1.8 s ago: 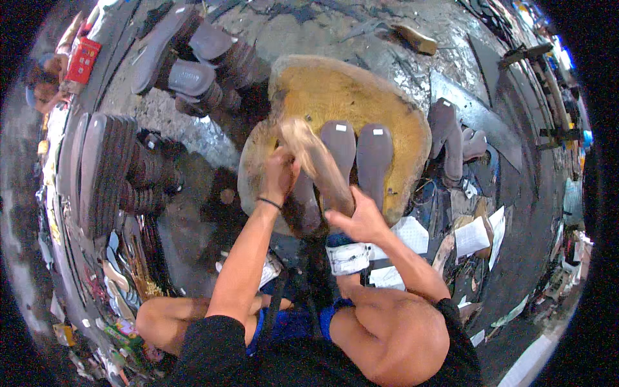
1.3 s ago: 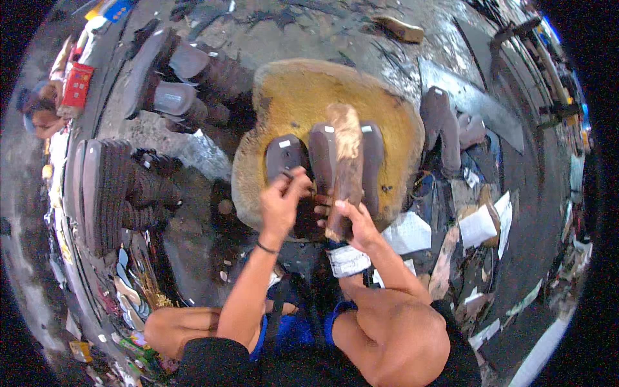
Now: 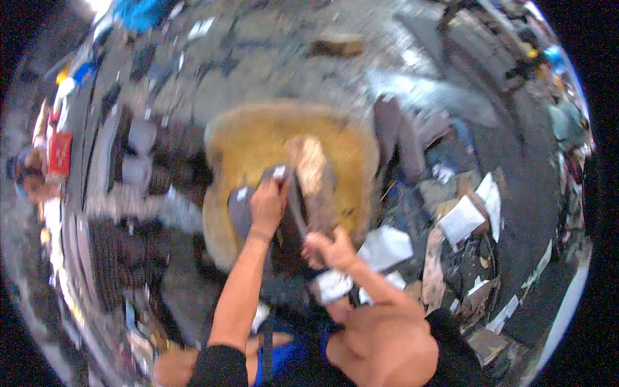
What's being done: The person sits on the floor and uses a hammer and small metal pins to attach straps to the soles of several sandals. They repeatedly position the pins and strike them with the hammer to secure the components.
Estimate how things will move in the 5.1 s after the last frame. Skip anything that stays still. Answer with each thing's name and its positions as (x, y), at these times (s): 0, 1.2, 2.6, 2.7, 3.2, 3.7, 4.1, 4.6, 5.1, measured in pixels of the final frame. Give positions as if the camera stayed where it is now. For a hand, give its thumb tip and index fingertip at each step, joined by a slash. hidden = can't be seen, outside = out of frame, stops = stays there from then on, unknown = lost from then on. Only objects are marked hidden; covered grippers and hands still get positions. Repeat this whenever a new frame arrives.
wooden club mallet: (315, 193) (381, 200) (351, 209) (364, 208) (378, 214) (393, 232) (479, 217) (383, 216) (378, 232)
thin metal hole punch: hidden (304, 164) (304, 249) (246, 243) (193, 258) (313, 210) (321, 209) (329, 216) (282, 213)
left hand: (287, 185)/(278, 189) (311, 162)/(310, 158) (303, 249)/(303, 240) (244, 245)/(244, 237) (201, 254)/(197, 254) (320, 208)/(316, 202) (329, 212)/(323, 206) (335, 218)/(328, 215) (287, 209)/(287, 202)
right hand: (308, 236)/(311, 234) (361, 248)/(370, 234) (338, 251)/(342, 245) (350, 247)/(356, 238) (363, 251)/(368, 242) (373, 273)/(377, 268) (415, 275)/(424, 245) (372, 256)/(369, 252) (369, 265)/(366, 263)

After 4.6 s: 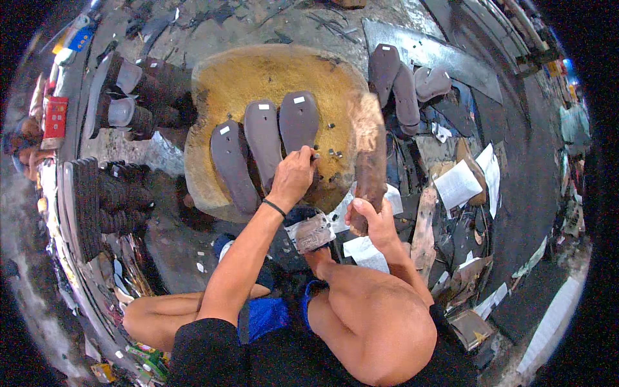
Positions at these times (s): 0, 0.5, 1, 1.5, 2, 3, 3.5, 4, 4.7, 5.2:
wooden club mallet: (368, 160) (363, 179) (361, 179) (317, 174) (331, 175) (301, 178) (326, 171) (332, 172) (291, 163) (290, 172)
thin metal hole punch: (311, 158) (261, 150) (282, 151) (285, 176) (288, 202) (257, 174) (242, 161) (248, 162) (260, 158) (251, 209)
left hand: (318, 160)/(310, 156) (265, 146)/(268, 140) (290, 151)/(289, 147) (302, 168)/(298, 162) (295, 197)/(295, 192) (280, 169)/(278, 162) (247, 154)/(249, 156) (255, 159)/(257, 159) (269, 165)/(263, 164) (253, 205)/(255, 197)
right hand: (355, 201)/(352, 199) (352, 214)/(350, 212) (348, 222)/(351, 222) (343, 224)/(347, 214) (325, 210)/(320, 210) (322, 229)/(323, 221) (326, 206)/(324, 208) (329, 217)/(330, 214) (302, 207)/(307, 213) (296, 210)/(300, 206)

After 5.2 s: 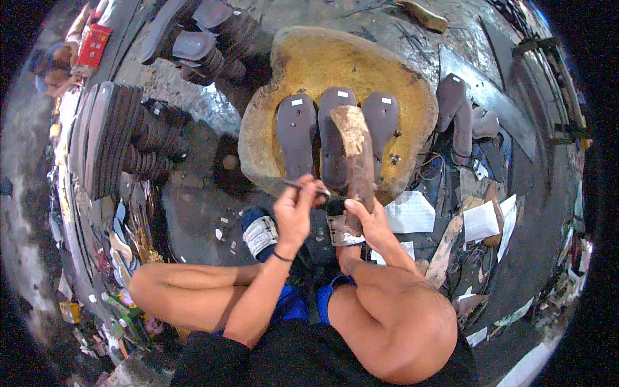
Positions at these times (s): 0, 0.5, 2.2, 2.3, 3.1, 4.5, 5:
wooden club mallet: (357, 164) (415, 144) (499, 232) (461, 192) (436, 217) stops
thin metal hole punch: (306, 189) (294, 149) (288, 160) (297, 158) (260, 160) (298, 128) (320, 166)
gray sandal sole: (380, 131) (380, 131) (380, 131) (380, 131) (378, 135) (475, 104) (475, 104)
gray sandal sole: hidden hidden hidden hidden hidden (342, 92) (327, 128)
gray sandal sole: hidden hidden hidden hidden hidden (349, 105) (363, 128)
left hand: (311, 185)/(312, 177) (307, 154)/(303, 151) (295, 167)/(290, 161) (300, 167)/(296, 161) (253, 155)/(267, 151) (326, 124)/(313, 130) (333, 173)/(328, 163)
right hand: (349, 202)/(350, 199) (389, 206)/(390, 188) (390, 212)/(376, 164) (373, 219)/(366, 184) (366, 185)/(388, 152) (345, 158)/(362, 126) (351, 187)/(351, 187)

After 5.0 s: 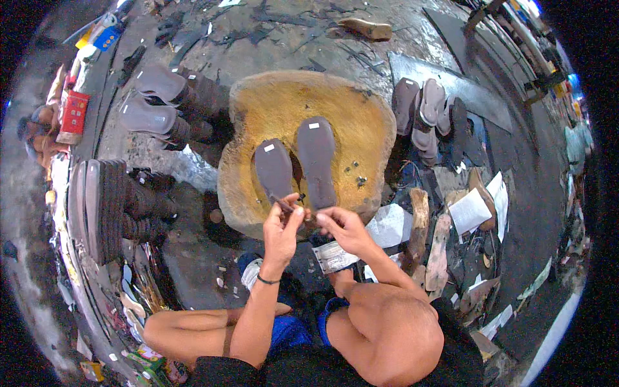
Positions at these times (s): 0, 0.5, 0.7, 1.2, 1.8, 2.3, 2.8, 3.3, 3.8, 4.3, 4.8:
wooden club mallet: (419, 224) (419, 224) (417, 219) (393, 195) (276, 168) (318, 168) (371, 165) (436, 188) (343, 159) (364, 198) (377, 193)
thin metal hole punch: (287, 206) (255, 210) (216, 203) (256, 152) (253, 156) (278, 185) (294, 125) (308, 130) (297, 130) (310, 208) (310, 168)
left hand: (299, 210)/(295, 201) (261, 209)/(259, 201) (226, 200)/(222, 193) (262, 148)/(261, 148) (274, 160)/(269, 155) (282, 176)/(284, 180) (301, 122)/(301, 121) (318, 137)/(315, 131) (299, 120)/(300, 128) (308, 201)/(310, 196) (320, 172)/(316, 170)
right hand: (320, 218)/(321, 218) (358, 208)/(353, 216) (411, 227)/(428, 220) (379, 226)/(391, 213) (296, 207)/(302, 191) (312, 194)/(310, 194) (354, 201)/(356, 201) (360, 180)/(367, 163) (332, 181)/(331, 185) (349, 225)/(350, 224) (361, 235)/(367, 224)

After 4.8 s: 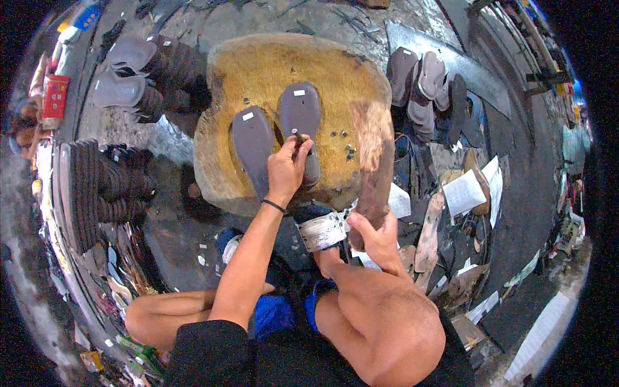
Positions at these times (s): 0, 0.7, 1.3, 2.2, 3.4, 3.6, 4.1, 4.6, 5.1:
wooden club mallet: (372, 169) (356, 154) (357, 167) (330, 176) (309, 161) (339, 171) (332, 188) (457, 277) (398, 169)
thin metal hole punch: (298, 137) (280, 136) (279, 143) (229, 170) (252, 163) (216, 175) (241, 173) (252, 170) (241, 174)
gray sandal sole: (254, 150) (254, 150) (254, 150) (254, 150) (254, 150) (254, 150) (254, 150) (254, 150) (209, 165)
left hand: (309, 143)/(305, 140) (299, 137)/(295, 143) (286, 142)/(283, 140) (239, 163)/(242, 159) (265, 161)/(264, 164) (222, 171)/(227, 166) (248, 172)/(246, 166) (262, 175)/(257, 172) (216, 185)/(221, 177)
right hand: (353, 215)/(359, 202) (348, 190)/(341, 187) (344, 209)/(346, 202) (332, 208)/(329, 206) (323, 208)/(323, 205) (339, 205)/(337, 204) (337, 221)/(340, 221) (361, 240)/(347, 188) (386, 211)/(394, 205)

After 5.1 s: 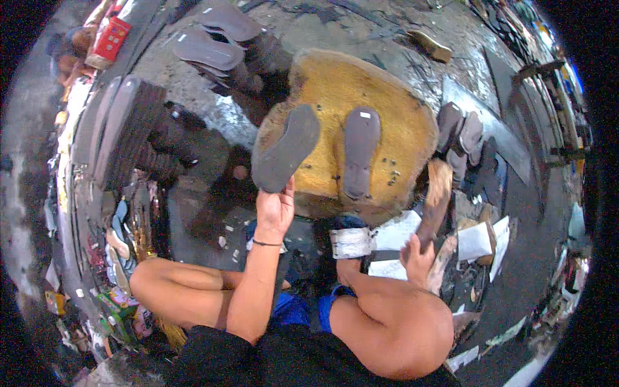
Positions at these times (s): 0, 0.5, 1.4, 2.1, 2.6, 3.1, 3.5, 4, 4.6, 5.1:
wooden club mallet: (434, 205) (450, 235) (450, 235) (447, 232) (424, 219) (503, 200) (433, 213) (458, 239) stops
thin metal hole punch: (304, 169) (294, 169) (304, 196) (310, 169) (315, 167) (323, 168) (311, 160) (283, 187) (225, 51) (225, 166)
gray sandal sole: (286, 150) (317, 155) (316, 160) (322, 154) stops
gray sandal sole: (360, 152) (370, 151) (366, 153) (366, 153) (366, 153) (366, 153) (366, 153) (367, 150) (378, 145) (496, 144)
small stack of gray soles: (208, 49) (208, 49) (208, 49) (208, 49) (208, 49) (208, 49) (208, 49) (208, 49) (218, 47) (255, 101)
left hand: (280, 171)/(287, 165) (303, 174)/(303, 173) (299, 190)/(305, 187) (317, 169)/(313, 163) (324, 172)/(320, 166) (325, 175)/(322, 168) (321, 167)/(313, 166) (274, 179)/(285, 176) (257, 63)/(217, 59) (277, 160)/(234, 139)
right hand: (413, 240)/(419, 239) (352, 193)/(370, 166) (334, 208)/(337, 213) (438, 251)/(456, 242) (395, 248)/(409, 231) (388, 228)/(405, 195) (405, 229)/(415, 220) (354, 199)/(372, 172) (364, 199)/(379, 172) (364, 177)/(368, 153)

